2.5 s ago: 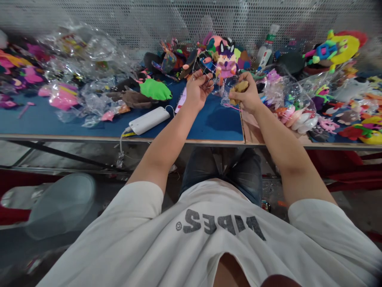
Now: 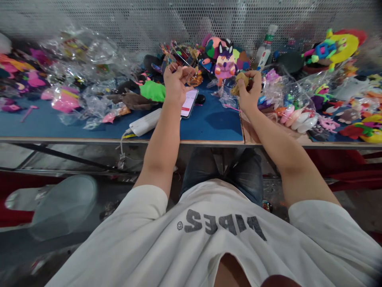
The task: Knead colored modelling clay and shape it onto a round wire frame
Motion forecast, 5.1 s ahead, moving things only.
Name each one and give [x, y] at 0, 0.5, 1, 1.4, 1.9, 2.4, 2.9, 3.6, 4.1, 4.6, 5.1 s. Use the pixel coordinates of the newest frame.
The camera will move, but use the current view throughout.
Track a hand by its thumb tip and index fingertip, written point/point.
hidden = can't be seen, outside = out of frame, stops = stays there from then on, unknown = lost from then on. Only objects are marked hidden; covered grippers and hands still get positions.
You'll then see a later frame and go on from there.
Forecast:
round wire frame: [186, 64] [191, 65] [194, 66] [213, 86] [213, 87] [219, 92] [223, 91] [229, 96] [221, 111] [215, 110] [213, 105]
tan clay lump: hidden [242, 85] [240, 85] [238, 80] [251, 76] [232, 92] [235, 91] [239, 96] [232, 102] [224, 93] [217, 85]
left hand: [181, 61]/[185, 66] [188, 68]/[185, 67] [189, 61]/[193, 68] [207, 67]/[209, 77] [217, 78]/[212, 79] [221, 85]/[216, 83] [223, 85]/[218, 84] [229, 93]/[226, 91] [220, 109]/[217, 108] [214, 107]/[214, 107] [212, 101]/[214, 103]

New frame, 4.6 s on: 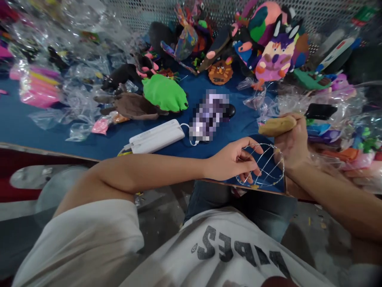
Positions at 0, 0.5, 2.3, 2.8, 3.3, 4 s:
round wire frame: [262, 166] [258, 154] [254, 141] [247, 130] [242, 123] [243, 120]
tan clay lump: [279, 132] [272, 117] [272, 132] hidden hidden [261, 139]
left hand: [265, 165]/[259, 154] [262, 151]/[258, 143] [252, 137]/[248, 132] [246, 128]/[241, 124] [241, 122]/[235, 117] [242, 122]/[237, 114]

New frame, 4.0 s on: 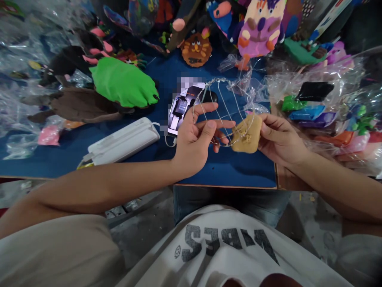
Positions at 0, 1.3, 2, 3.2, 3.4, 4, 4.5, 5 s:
round wire frame: [222, 112] [236, 119] [242, 247] [229, 100] [231, 99] [233, 106] [234, 113] [239, 148]
tan clay lump: [247, 133] [252, 152] [246, 142] [248, 134] [250, 137] [262, 136] [256, 118] [283, 122]
left hand: [218, 116]/[215, 104] [227, 130]/[226, 123] [222, 262]/[238, 249] [222, 114]/[220, 108] [222, 115]/[220, 110] [228, 120]/[224, 116] [230, 127]/[228, 121] [238, 148]/[239, 138]
right hand: [260, 123]/[253, 122] [250, 152]/[250, 132] [232, 147]/[227, 133] [245, 150]/[244, 123] [242, 150]/[242, 127] [255, 134]/[246, 124] [274, 97]/[250, 99] [316, 81]/[289, 110]

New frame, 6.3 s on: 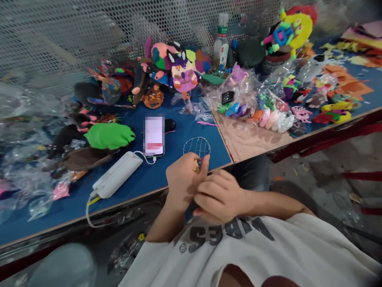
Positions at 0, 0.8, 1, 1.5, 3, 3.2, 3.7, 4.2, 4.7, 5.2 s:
tan clay lump: [196, 166] [179, 165] [175, 165] [164, 166] [158, 167] [163, 170] [194, 177] [183, 170] [192, 186] [200, 183]
orange clay packet: [257, 116] [257, 116] [257, 116] [257, 116] hidden [261, 102] [204, 156] [202, 161] [206, 166] [207, 166]
left hand: [207, 157]/[198, 165] [184, 138]/[187, 146] [172, 148]/[174, 142] [153, 151]/[161, 148] [135, 154]/[160, 154] [152, 154]/[164, 156] [201, 162]/[199, 159] [197, 161]/[195, 159] [207, 176]/[199, 165] [211, 175]/[210, 172]
right hand: [193, 213]/[197, 199] [195, 200]/[190, 189] [260, 126]/[254, 119] [268, 114]/[262, 108] unknown

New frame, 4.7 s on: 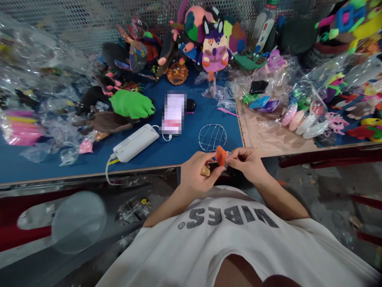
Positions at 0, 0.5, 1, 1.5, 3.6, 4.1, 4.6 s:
tan clay lump: [205, 171] [213, 170] [209, 170] [206, 170] [182, 171] [176, 164] [190, 167]
orange clay packet: [221, 155] [221, 155] [220, 156] [218, 156] [281, 107] stops
white clay packet: [306, 124] [306, 124] [306, 124] [306, 124] [306, 124] [306, 124] [300, 112]
left hand: [222, 166]/[216, 152] [225, 165]/[225, 162] [223, 167]/[221, 161] [216, 166]/[217, 164] [180, 151]/[192, 153] [160, 144]/[182, 150] [203, 162]/[194, 159]
right hand: [226, 160]/[229, 163] [222, 161]/[227, 163] [218, 162]/[223, 163] [218, 161]/[220, 164] [311, 119]/[310, 119] [322, 127]/[310, 126] [327, 107]/[321, 105]

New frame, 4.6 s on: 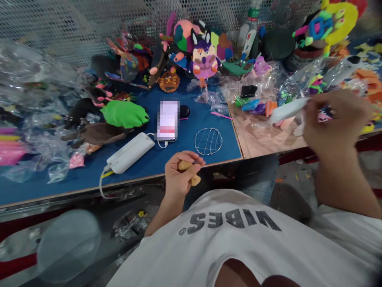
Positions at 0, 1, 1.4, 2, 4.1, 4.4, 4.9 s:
tan clay lump: [189, 171] [210, 170] [209, 172] [203, 171] [180, 185] [200, 171] hidden
white clay packet: [288, 111] [218, 162] [218, 163] [212, 162] [253, 132] stops
blue clay packet: [251, 104] [251, 104] [251, 104] [251, 104] [261, 98] [225, 144] [215, 158]
left hand: [201, 165]/[192, 163] [225, 174]/[220, 154] [226, 176]/[219, 156] [212, 170]/[213, 156] [178, 165]/[186, 169] [219, 169]/[212, 146] [226, 169]/[221, 150]
right hand: [310, 104]/[305, 103] [220, 166]/[224, 169] [218, 168]/[225, 173] [214, 166]/[219, 167] [277, 93]/[277, 92] [236, 141]/[238, 142] [222, 163]/[223, 165]

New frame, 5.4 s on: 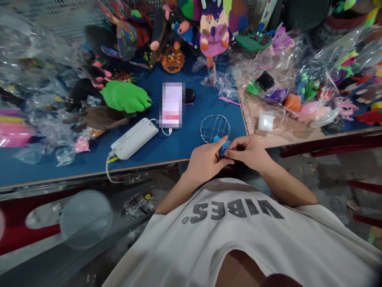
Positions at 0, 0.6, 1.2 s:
blue clay packet: [223, 147] [219, 145] [216, 133]
left hand: [233, 161]/[228, 137] [229, 160]/[227, 138] [228, 154]/[225, 137]
right hand: [223, 154]/[229, 155] [224, 152]/[227, 156] [215, 146]/[225, 150]

